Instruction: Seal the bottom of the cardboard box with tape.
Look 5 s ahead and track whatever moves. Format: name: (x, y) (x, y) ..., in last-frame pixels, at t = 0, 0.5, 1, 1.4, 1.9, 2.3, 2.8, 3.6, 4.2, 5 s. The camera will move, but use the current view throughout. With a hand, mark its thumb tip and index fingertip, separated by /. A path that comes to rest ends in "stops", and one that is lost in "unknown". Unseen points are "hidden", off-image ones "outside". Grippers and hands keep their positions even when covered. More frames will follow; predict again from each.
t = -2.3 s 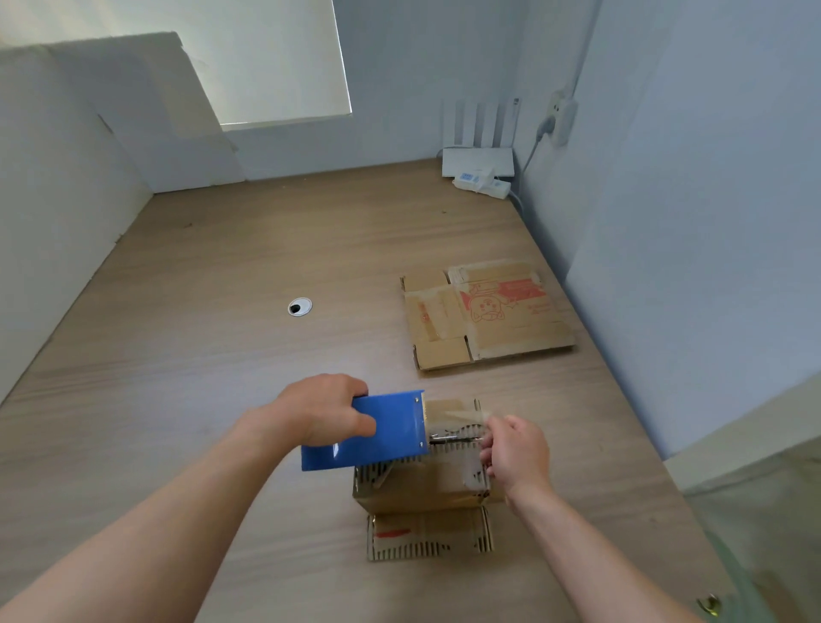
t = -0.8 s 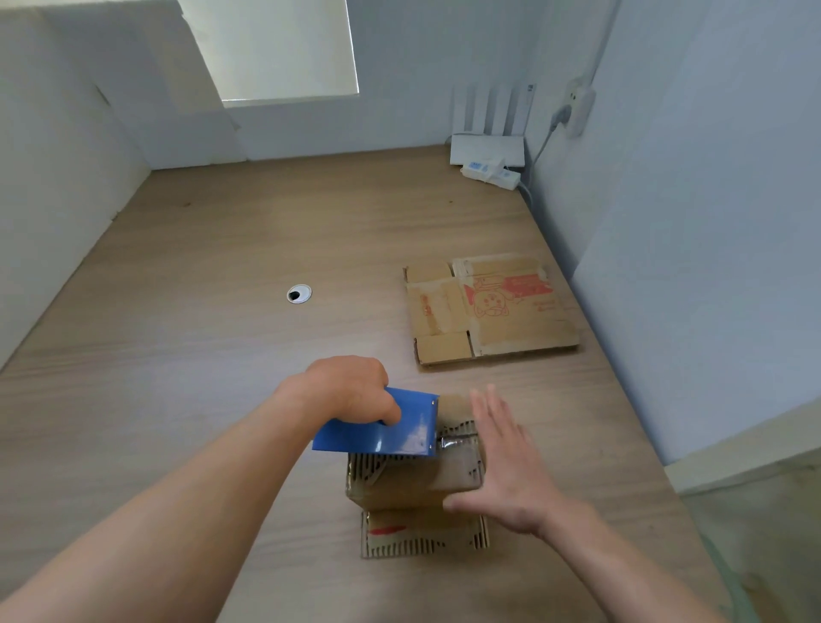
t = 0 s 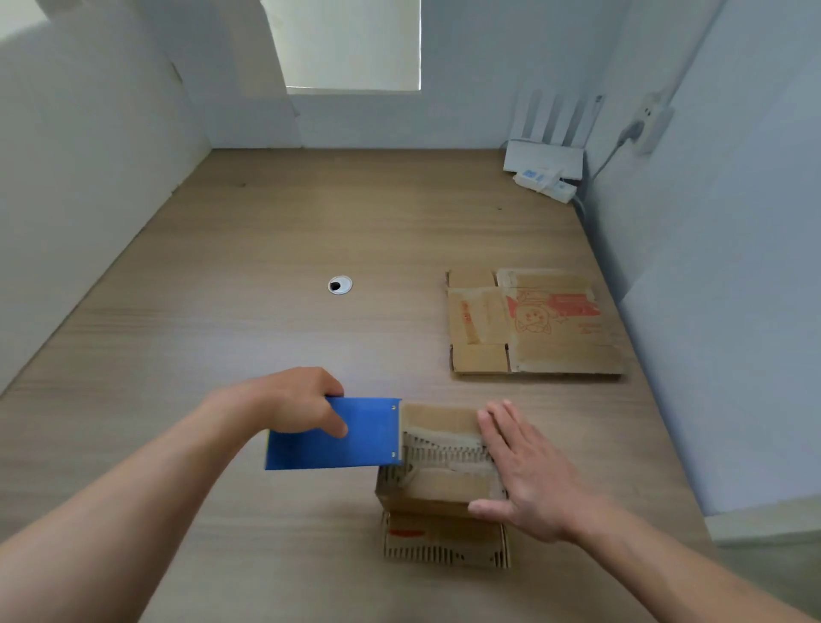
blue tape dispenser: (336, 434) (292, 433) (335, 452) (288, 440) (284, 456) (284, 456) (284, 456) (284, 456) (290, 440) (376, 397)
small cardboard box with torn flaps: (443, 478) (435, 479) (439, 478) (439, 476) (443, 472) (446, 474) (447, 476) (432, 500) (426, 493) (443, 494)
left hand: (341, 428)/(330, 423) (299, 422)/(283, 416) (360, 423)/(358, 424) (284, 470)/(282, 441) (420, 422)/(397, 399) (398, 417)/(414, 432) (401, 400)/(394, 434) (386, 435)/(363, 408) (296, 461)/(284, 453) (340, 425)/(347, 402)
right hand: (465, 502)/(485, 405) (464, 504)/(484, 405) (462, 503)/(481, 407) (462, 505)/(483, 407) (461, 503)/(485, 406) (486, 448)/(505, 404) (506, 449)/(503, 446) (457, 470)/(469, 455) (465, 438)/(483, 404) (438, 391)/(432, 395)

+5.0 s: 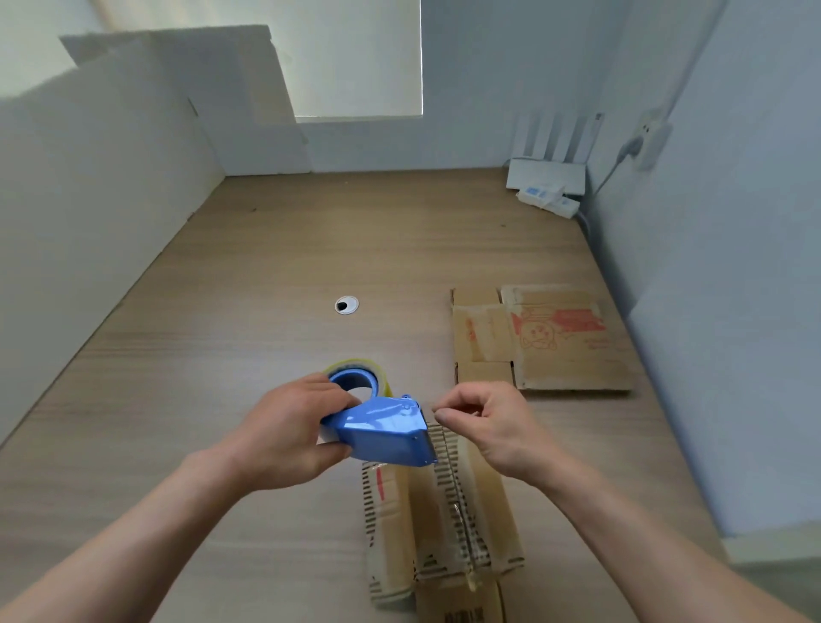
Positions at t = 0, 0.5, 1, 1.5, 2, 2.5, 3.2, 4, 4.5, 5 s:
blue tape dispenser: (377, 419) (330, 423) (332, 437) (335, 445) (314, 455) (337, 453) (267, 489) stops
small cardboard box with torn flaps: (446, 518) (446, 518) (446, 518) (435, 518) (432, 524) (432, 523) (430, 524) (448, 526) (448, 490) (461, 492)
left hand: (342, 447)/(349, 424) (344, 406)/(307, 421) (347, 412)/(313, 432) (349, 425)/(315, 441) (319, 441)/(291, 460) (344, 432)/(320, 430) (322, 476)/(312, 449) (404, 425)/(417, 448) (414, 458)/(384, 433) (398, 460)/(415, 475)
right hand: (439, 412)/(433, 415) (499, 400)/(500, 406) (489, 421)/(483, 428) (427, 427)/(440, 380) (417, 462)/(433, 407) (414, 462)/(431, 408) (414, 461)/(432, 408) (457, 426)/(456, 442) (522, 427)/(504, 449) (548, 470)/(531, 495)

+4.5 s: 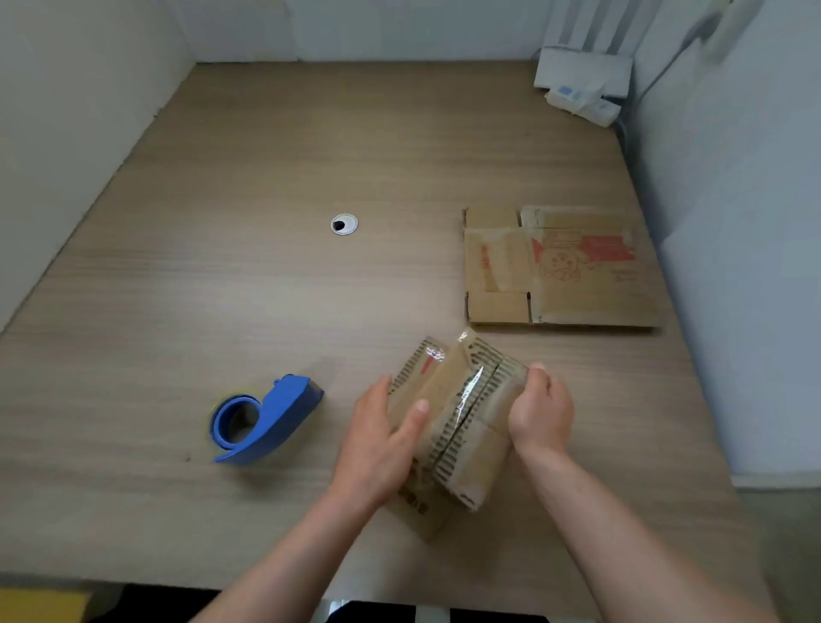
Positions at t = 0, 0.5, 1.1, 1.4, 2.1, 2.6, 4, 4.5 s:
blue tape dispenser: (266, 419) (266, 419) (266, 419) (266, 419) (266, 419) (268, 410) (337, 379) (285, 379)
small cardboard box with torn flaps: (455, 426) (468, 429) (473, 435) (468, 450) (445, 459) (430, 468) (440, 478) (440, 478)
left hand: (421, 396)/(388, 367) (402, 395)/(420, 411) (445, 423)/(423, 399) (433, 382)/(387, 357) (409, 378)/(382, 345) (265, 432)/(252, 426) (335, 420)/(328, 367) (268, 416)/(243, 394)
right hand: (540, 365)/(517, 387) (566, 411)/(543, 434) (517, 397)/(535, 353) (512, 419)/(549, 465) (467, 419)/(472, 389) (460, 380)/(469, 344) (397, 369)/(392, 379) (460, 340)/(458, 352)

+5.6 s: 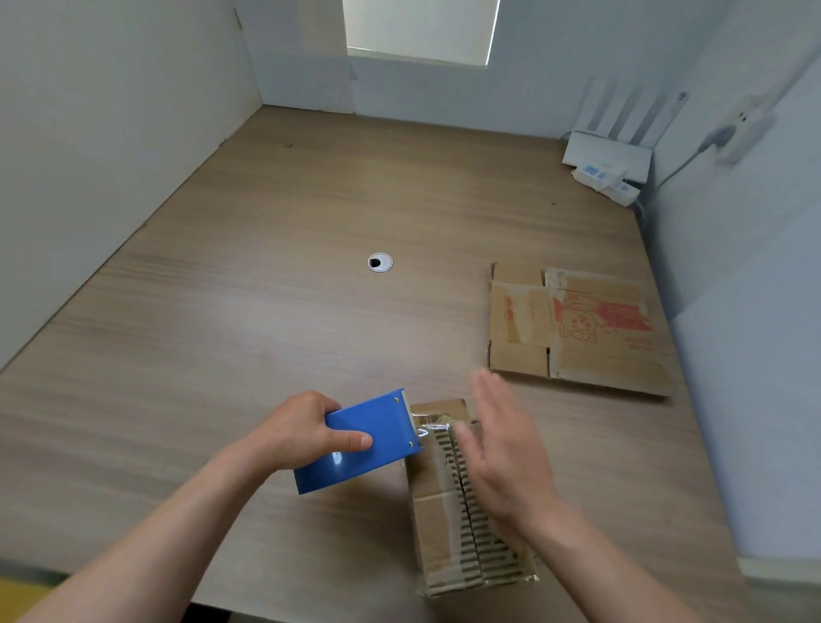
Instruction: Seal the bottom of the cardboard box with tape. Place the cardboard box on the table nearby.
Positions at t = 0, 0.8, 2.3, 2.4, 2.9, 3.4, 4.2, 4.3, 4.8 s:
blue tape dispenser: (358, 442) (336, 447) (284, 447) stops
small cardboard box with torn flaps: (464, 504) (452, 506) (468, 505) (468, 506) (467, 511) (445, 533) (481, 554) (513, 565) (504, 588)
left hand: (369, 436)/(340, 440) (357, 436)/(315, 431) (441, 420)/(435, 435) (442, 418)/(436, 440) (452, 427)/(455, 430) (407, 441)/(388, 423) (374, 436)/(424, 461) (365, 436)/(417, 453) outside/(456, 552)
right hand: (458, 419)/(474, 369) (442, 444)/(457, 394) (477, 415)/(476, 444) (474, 420)/(464, 414) (466, 417)/(458, 442) (491, 463)/(475, 446) (582, 482)/(507, 495) (640, 493)/(547, 489) (529, 607)/(528, 584)

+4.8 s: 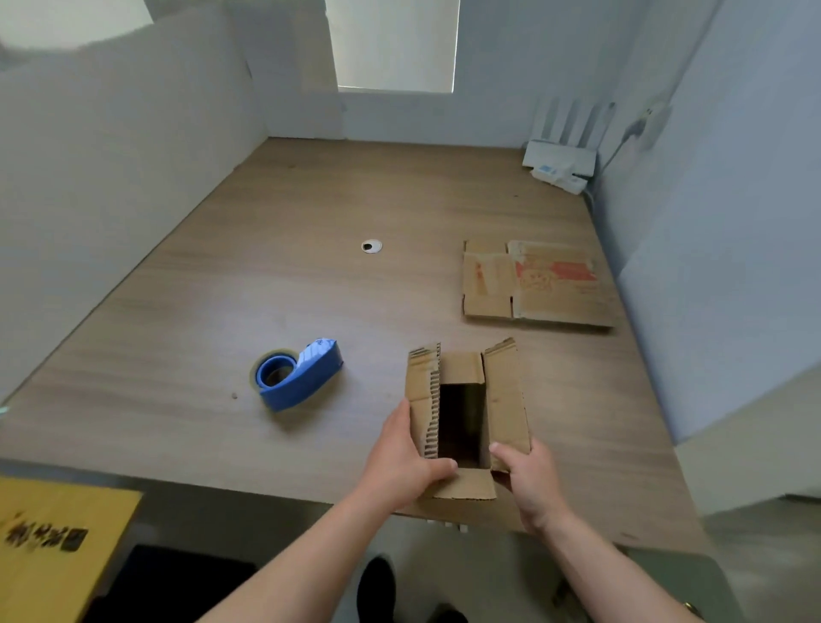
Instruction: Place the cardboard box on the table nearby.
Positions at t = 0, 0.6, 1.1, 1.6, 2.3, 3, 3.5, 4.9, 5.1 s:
small cardboard box with torn flaps: (464, 417) (454, 378) (457, 378) (465, 373) (450, 375) (68, 549) outside hidden hidden
left hand: (465, 467)/(431, 408) (402, 391)/(412, 377) (395, 386)/(407, 370) (415, 399)/(426, 378) (426, 412)/(409, 357) outside unknown
right hand: (489, 446)/(489, 434) (481, 404)/(520, 347) (473, 341)/(473, 310) (461, 339)/(469, 295) (488, 392)/(486, 345) (148, 584)/(55, 523) outside unknown

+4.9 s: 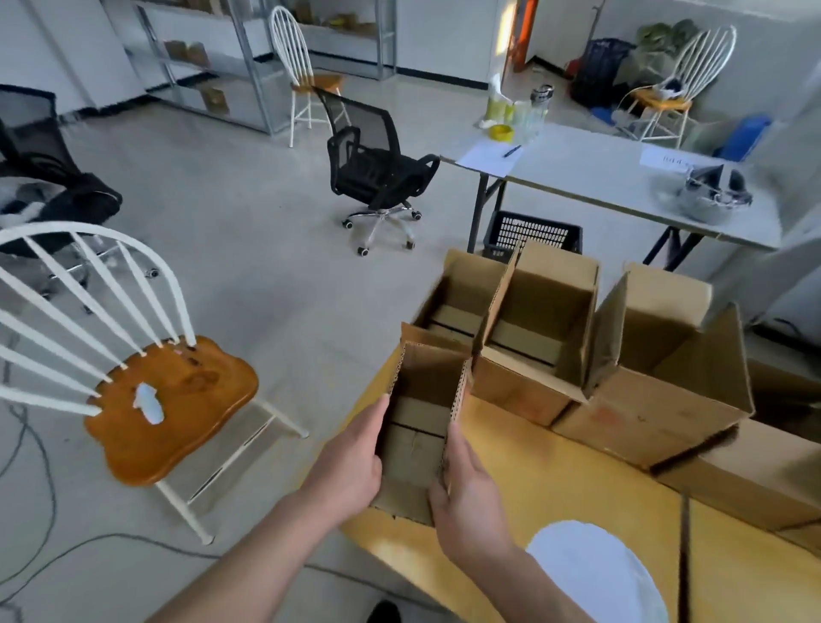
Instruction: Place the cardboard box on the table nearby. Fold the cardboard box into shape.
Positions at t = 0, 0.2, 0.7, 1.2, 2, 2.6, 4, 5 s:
small cardboard box with torn flaps: (421, 424) (414, 409) (415, 404) (415, 404) hidden hidden hidden hidden
left hand: (369, 450)/(382, 390) (360, 432)/(375, 377) (419, 443)/(423, 385) outside unknown
right hand: (440, 480)/(438, 407) (422, 466)/(428, 398) (447, 482)/(473, 428) outside unknown

